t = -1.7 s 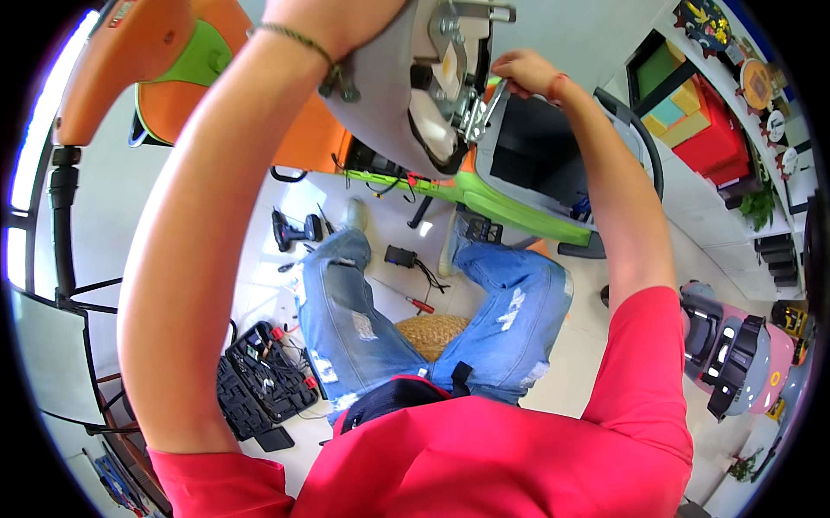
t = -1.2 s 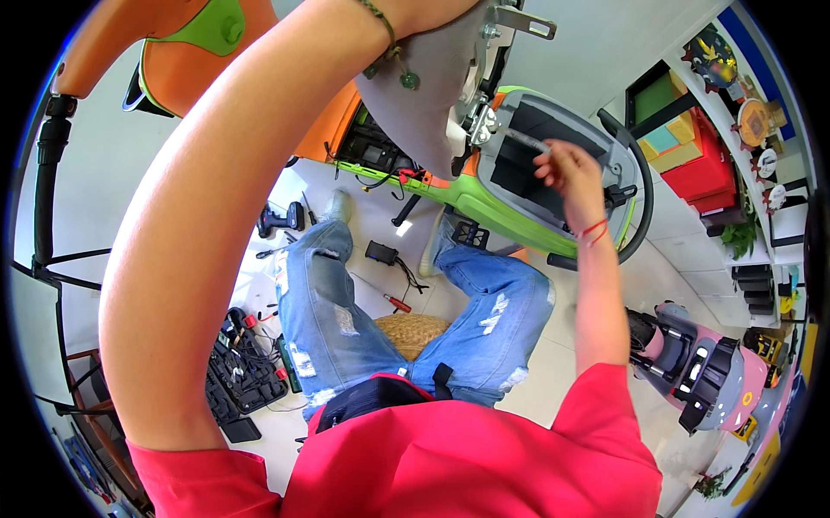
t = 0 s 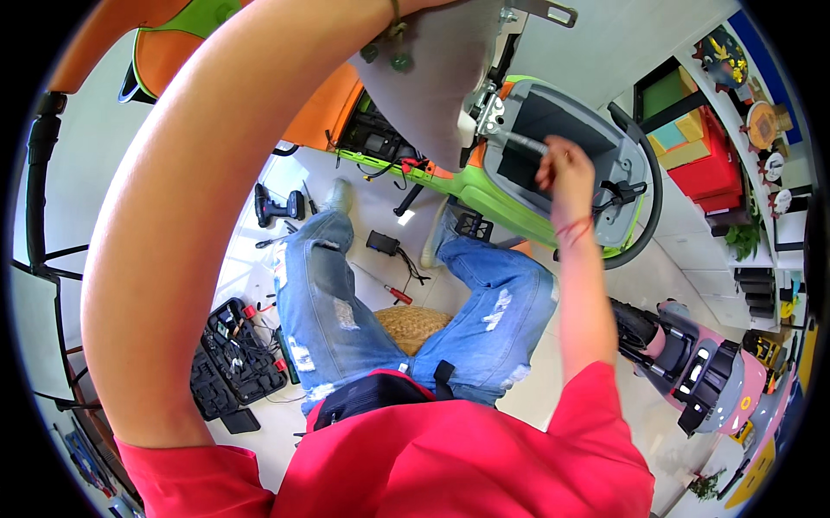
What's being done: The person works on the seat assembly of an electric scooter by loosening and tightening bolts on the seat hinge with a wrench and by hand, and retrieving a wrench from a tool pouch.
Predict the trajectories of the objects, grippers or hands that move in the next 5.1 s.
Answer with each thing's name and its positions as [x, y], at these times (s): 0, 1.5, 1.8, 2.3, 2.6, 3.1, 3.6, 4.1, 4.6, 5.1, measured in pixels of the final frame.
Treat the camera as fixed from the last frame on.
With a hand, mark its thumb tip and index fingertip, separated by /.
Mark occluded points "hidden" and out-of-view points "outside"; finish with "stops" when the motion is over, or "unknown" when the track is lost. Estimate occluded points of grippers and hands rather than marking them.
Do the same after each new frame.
silver ratchet wrench: [521, 140] [514, 158] [521, 138] [515, 106] [513, 158] [518, 156] [533, 140] [528, 153] [500, 95] [519, 158]
right hand: [548, 144]/[539, 139] [541, 178]/[530, 169] [550, 132]/[542, 132] [530, 99]/[529, 93] [545, 174]/[537, 168] [542, 172]/[534, 166] [559, 137]/[555, 141] [552, 154]/[544, 152] [509, 75]/[507, 82] [546, 175]/[535, 164]

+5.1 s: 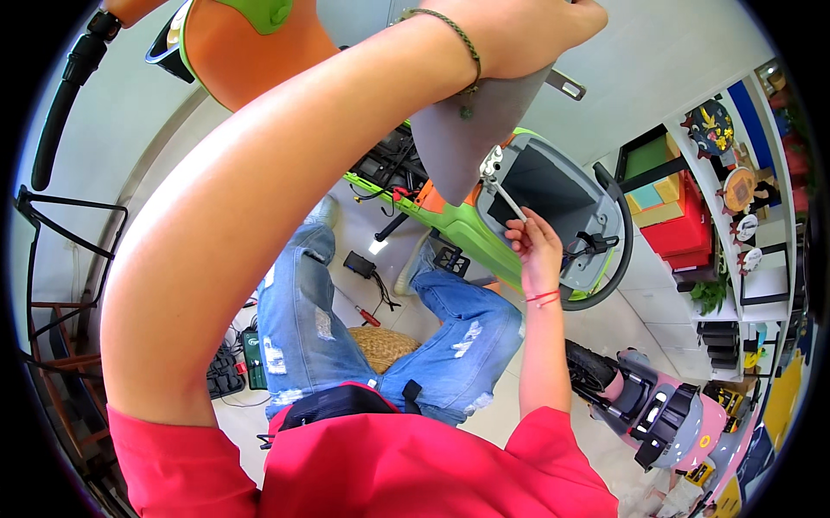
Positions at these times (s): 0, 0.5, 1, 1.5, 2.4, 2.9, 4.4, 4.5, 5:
silver ratchet wrench: [508, 201] [503, 201] [502, 203] [530, 184] [509, 205] [499, 203] [509, 203] stops
left hand: [584, 4]/outside [598, 10]/outside [603, 12]/outside [597, 14]/outside [595, 10]/outside [598, 9]/outside [587, 4]/outside stops
right hand: [531, 219]/[522, 209] [524, 224]/[516, 213] [518, 226]/[508, 216] [550, 176]/[544, 176] [530, 228]/[523, 215] [514, 230]/[508, 217] [529, 225]/[522, 217] stops

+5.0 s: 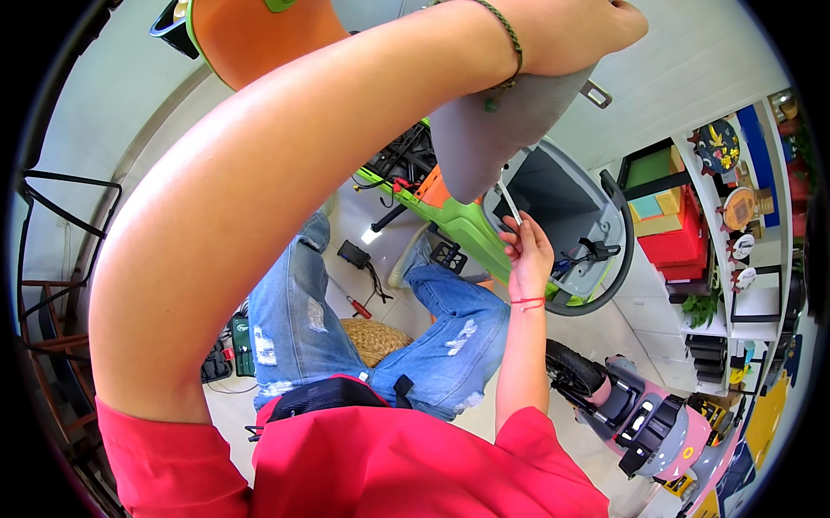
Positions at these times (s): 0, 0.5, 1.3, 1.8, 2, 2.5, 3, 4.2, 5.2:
silver ratchet wrench: [510, 202] [512, 201] [515, 195] [517, 192] [517, 197] [516, 198] [511, 197] [522, 199] [528, 185]
right hand: [526, 222]/[519, 213] [527, 218]/[519, 212] [532, 119]/[537, 124] [539, 219]/[532, 208] [536, 217]/[528, 207] [537, 217]/[527, 207] [525, 217]/[511, 217] [546, 221]/[536, 207] [550, 182]/[542, 184]

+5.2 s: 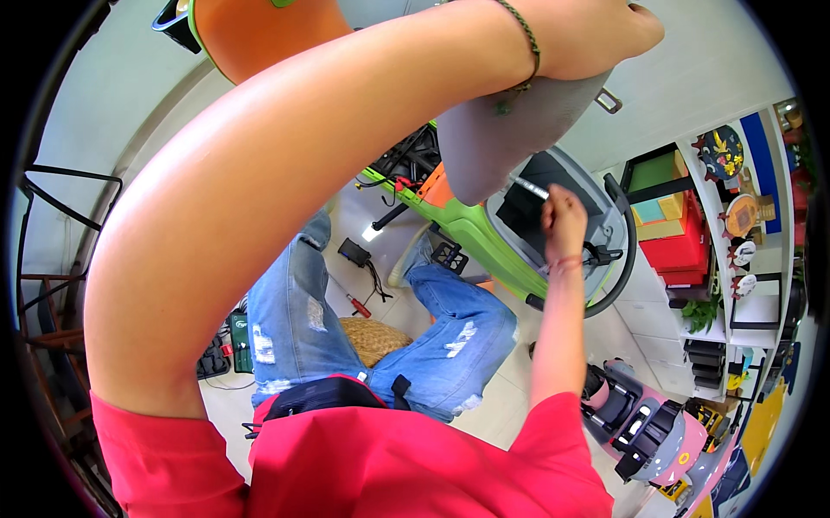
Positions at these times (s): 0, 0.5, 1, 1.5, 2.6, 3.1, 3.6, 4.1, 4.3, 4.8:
silver ratchet wrench: [532, 188] [529, 142] [520, 199] [520, 202] hidden [529, 201] [523, 202] [519, 203] [537, 190] [530, 195]
gray scooter seat: [508, 110] [496, 107] [500, 108] [505, 110] [517, 113] [505, 110] [504, 112] [505, 113] [514, 113] [491, 105]
left hand: [652, 18]/outside [637, 9]/outside [630, 4]/outside [639, 8]/outside [652, 20]/outside [637, 8]/outside [639, 12]/outside [650, 15]/outside [640, 14]/outside [635, 7]/outside
right hand: [553, 185]/[545, 188] [542, 126]/[539, 130] [546, 217]/[535, 208] [539, 219]/[528, 209] [535, 112]/[537, 113] [559, 214]/[545, 204] [548, 221]/[535, 209] [534, 221]/[519, 218] [557, 187]/[547, 188] [530, 120]/[531, 125]

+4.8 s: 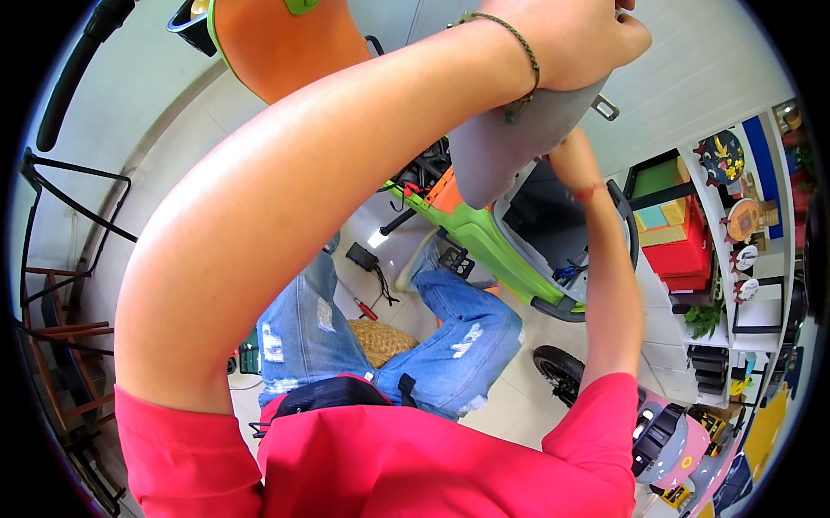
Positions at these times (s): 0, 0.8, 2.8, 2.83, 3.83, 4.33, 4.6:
silver ratchet wrench: [542, 203] [530, 211] [536, 209] [536, 209] [544, 195] [548, 187] [535, 206]
right hand: [544, 131]/[545, 135] [547, 230]/[538, 220] [556, 231]/[547, 218] [556, 231]/[548, 218] [547, 131]/[547, 138] [576, 186]/[566, 182] [553, 226]/[544, 211]

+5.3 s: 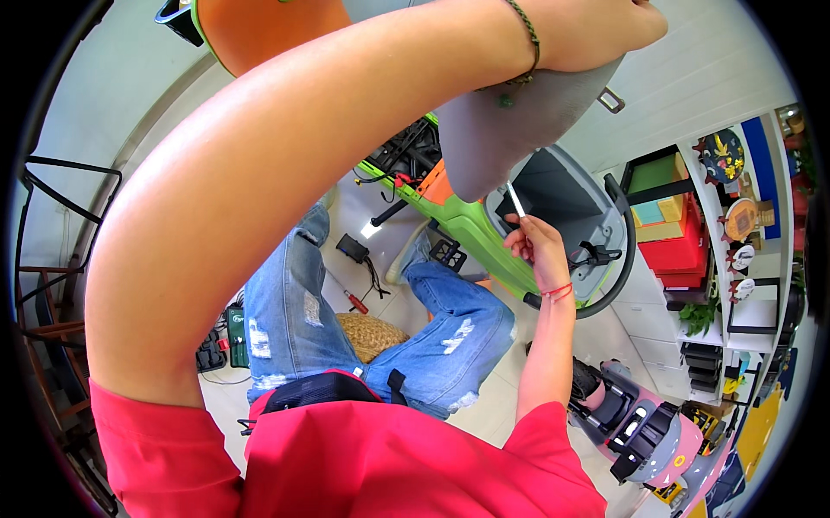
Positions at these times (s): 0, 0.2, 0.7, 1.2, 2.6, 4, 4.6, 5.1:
silver ratchet wrench: [515, 199] [521, 200] [525, 198] [528, 195] hidden [520, 198] [517, 198] [536, 162]
gray scooter seat: [511, 107] [517, 106] [517, 107] [510, 103] [519, 103] [523, 90] [520, 94] [522, 98]
left hand: [651, 11]/outside [662, 22]/[641, 14] [652, 7]/outside [650, 10]/outside [652, 9]/outside [634, 9]/outside [639, 6]/outside [649, 23]/[641, 9]
right hand: [525, 219]/[510, 221] [532, 214]/[519, 216] [532, 116]/[534, 120] [555, 223]/[543, 206] [544, 132]/[540, 144] [541, 217]/[531, 208] [537, 219]/[525, 219] [557, 148]/[553, 153]

